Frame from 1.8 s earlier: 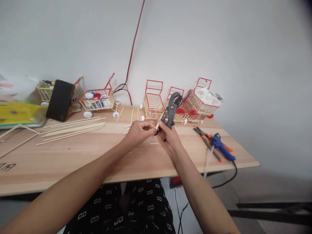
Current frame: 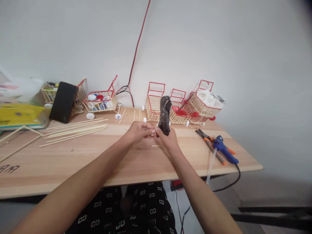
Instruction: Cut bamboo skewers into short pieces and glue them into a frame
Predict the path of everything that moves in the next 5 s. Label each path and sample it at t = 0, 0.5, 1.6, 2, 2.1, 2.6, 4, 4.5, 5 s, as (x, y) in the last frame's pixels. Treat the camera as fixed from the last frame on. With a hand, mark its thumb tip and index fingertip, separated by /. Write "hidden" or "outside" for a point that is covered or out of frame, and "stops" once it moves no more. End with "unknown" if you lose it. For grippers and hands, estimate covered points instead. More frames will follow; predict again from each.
black cutting pliers: (165, 116) (175, 113) (156, 139) (157, 142) (158, 143) (158, 145) (157, 149) stops
short bamboo piece: (156, 131) (147, 120) (143, 135) (144, 138) (144, 139) (145, 141) (144, 145) stops
partial bamboo skewer: (157, 125) (150, 114) (146, 131) (147, 134) (147, 135) (148, 137) (148, 141) stops
left hand: (158, 132)/(155, 132) (150, 123)/(147, 125) (145, 139)/(144, 139) (146, 142)/(145, 142) (146, 143)/(146, 144) (146, 145)/(146, 146) (148, 149)/(144, 149) (149, 150)/(145, 150) (150, 150)/(145, 150)
right hand: (156, 128)/(157, 131) (172, 124)/(167, 129) (161, 146)/(163, 154) (160, 151)/(165, 157) (161, 152)/(166, 158) (161, 155)/(164, 157) (159, 157)/(167, 165) (159, 158)/(169, 167) (160, 158)/(168, 168)

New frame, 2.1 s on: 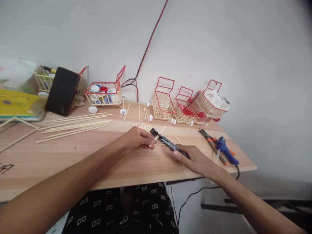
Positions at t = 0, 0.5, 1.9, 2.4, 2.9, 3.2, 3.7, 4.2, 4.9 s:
black cutting pliers: (168, 143) (169, 145) (167, 149) (167, 150) (167, 149) (167, 150) (177, 142) (180, 127) (172, 108)
short bamboo piece: (156, 138) (156, 141) (155, 144) (156, 146) (155, 147) (156, 147) (145, 150) (151, 159) (158, 127)
partial bamboo skewer: (159, 134) (160, 136) (159, 140) (159, 142) (159, 142) (160, 142) hidden hidden hidden
left hand: (157, 143)/(157, 143) (158, 145)/(157, 146) (159, 149)/(154, 149) (161, 151)/(155, 150) (162, 151)/(155, 150) (163, 151)/(156, 151) (153, 147)/(150, 147) (156, 155)/(155, 161) (163, 129)/(159, 132)
right hand: (173, 153)/(175, 158) (173, 155)/(173, 157) (170, 157)/(176, 165) (170, 158)/(179, 167) (172, 159)/(178, 168) (172, 160)/(177, 169) (180, 151)/(187, 162) (182, 135)/(176, 148) (164, 122)/(164, 130)

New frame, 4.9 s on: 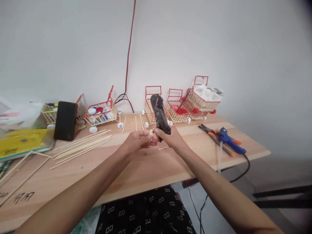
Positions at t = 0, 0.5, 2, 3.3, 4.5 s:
black cutting pliers: (160, 115) (146, 114) (153, 115) (163, 108) (157, 121)
short bamboo piece: (151, 135) (142, 133) (148, 134) hidden (130, 121)
left hand: (155, 136)/(154, 139) (145, 132)/(145, 134) (149, 140)/(150, 140) (133, 134)/(134, 138) (132, 125)/(132, 133)
right hand: (154, 129)/(158, 135) (142, 129)/(148, 131) (147, 127)/(151, 134) (155, 118)/(153, 121) (163, 121)/(154, 136)

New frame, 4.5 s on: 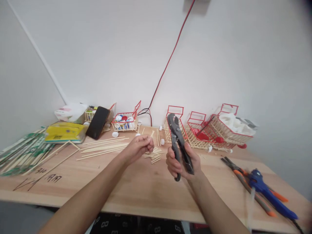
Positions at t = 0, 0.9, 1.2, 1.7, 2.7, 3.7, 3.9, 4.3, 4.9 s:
black cutting pliers: (178, 142) (208, 137) (205, 135) (195, 140) (207, 134) (181, 136) (169, 141) (170, 137) (172, 137)
short bamboo piece: (152, 135) (90, 161) (64, 172) (172, 152) (8, 209) (119, 170) (135, 164) (164, 165) (162, 163)
long bamboo skewer: hidden hidden hidden hidden hidden (104, 149) (143, 136) (161, 138) (164, 147)
right hand: (184, 143)/(173, 157) (213, 141)/(196, 141) (211, 142)/(194, 142) (205, 141)/(187, 150) (207, 136)/(196, 138) (172, 150)/(164, 146) (161, 156)/(155, 149) (162, 154)/(161, 153) (162, 154)/(164, 157)

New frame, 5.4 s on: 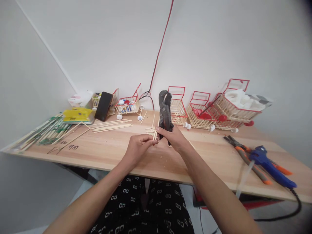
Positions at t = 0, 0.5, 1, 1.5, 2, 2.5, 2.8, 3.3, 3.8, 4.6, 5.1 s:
black cutting pliers: (165, 112) (164, 114) (162, 114) (163, 113) (164, 114) (162, 114) (165, 113) (166, 112) (174, 132) (166, 134) (170, 140)
short bamboo piece: (155, 136) (154, 137) (154, 135) (154, 133) (155, 134) (154, 135) (156, 131) (149, 126) (156, 123) (155, 129) (159, 136)
long bamboo skewer: (158, 122) (157, 124) (156, 123) (156, 121) (157, 121) (157, 122) (158, 119) (152, 112) (163, 107) (164, 114) (167, 124)
left hand: (157, 141)/(157, 144) (158, 144)/(159, 146) (157, 139)/(158, 143) (156, 137)/(157, 143) (155, 140)/(156, 139) (157, 142)/(157, 139) (157, 132)/(155, 132) (152, 128)/(151, 132) (157, 126)/(158, 131) (155, 132)/(155, 136) (161, 139)/(159, 144)
right hand: (155, 128)/(159, 133) (154, 129)/(158, 133) (154, 130)/(158, 133) (155, 128)/(159, 132) (156, 128)/(160, 134) (154, 128)/(158, 134) (155, 127)/(159, 131) (161, 124)/(162, 128) (177, 139)/(179, 147) (167, 140)/(171, 149) (171, 146)/(180, 158)

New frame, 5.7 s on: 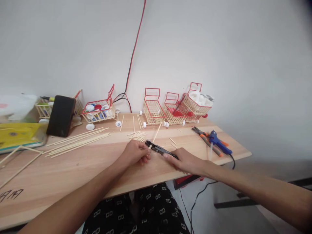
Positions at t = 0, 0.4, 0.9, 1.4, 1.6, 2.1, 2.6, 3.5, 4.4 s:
black cutting pliers: (160, 150) (162, 152) (161, 151) (160, 152) (160, 152) (161, 151) (160, 149) (161, 149) (159, 132)
long bamboo skewer: (156, 135) (158, 136) (157, 135) (156, 136) (156, 137) (157, 136) (156, 132) (160, 127) (160, 127)
left hand: (153, 152)/(151, 155) (155, 155)/(151, 158) (151, 154)/(152, 157) (151, 155)/(151, 158) (151, 155)/(151, 157) (152, 154)/(151, 157) (154, 152)/(151, 154) (155, 152)/(152, 154) (136, 134)/(136, 138)
right hand: (164, 155)/(175, 166) (165, 157)/(177, 169) (163, 157)/(177, 165) (163, 158)/(177, 168) (163, 158)/(176, 168) (163, 158)/(177, 168) (165, 154)/(177, 166) (165, 156)/(174, 166) (165, 138)/(168, 140)

